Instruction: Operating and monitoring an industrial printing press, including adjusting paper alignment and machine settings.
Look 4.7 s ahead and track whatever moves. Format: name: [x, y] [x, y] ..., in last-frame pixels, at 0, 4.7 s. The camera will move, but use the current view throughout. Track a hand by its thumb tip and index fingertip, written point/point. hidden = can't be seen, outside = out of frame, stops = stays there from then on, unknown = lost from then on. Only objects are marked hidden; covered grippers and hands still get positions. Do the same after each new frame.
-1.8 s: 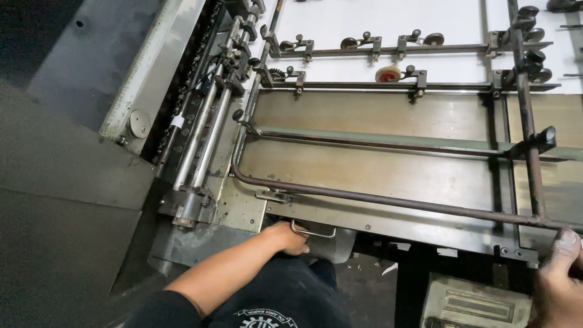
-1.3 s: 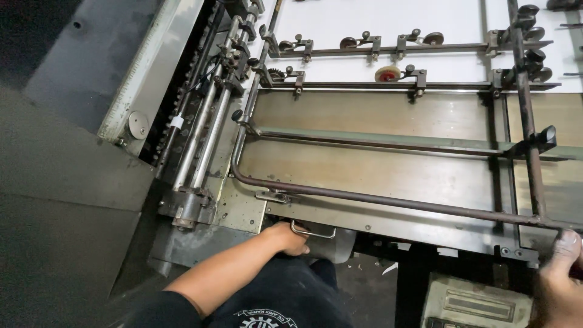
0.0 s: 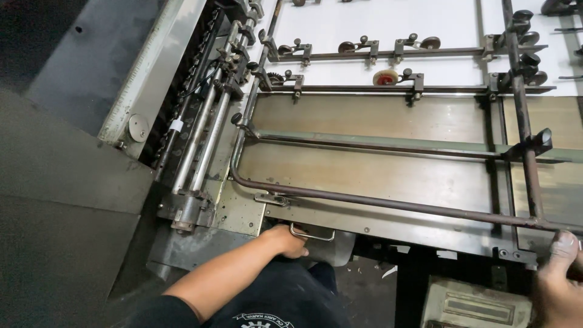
right hand: [559, 253]/[552, 247] [540, 259]/[529, 256]

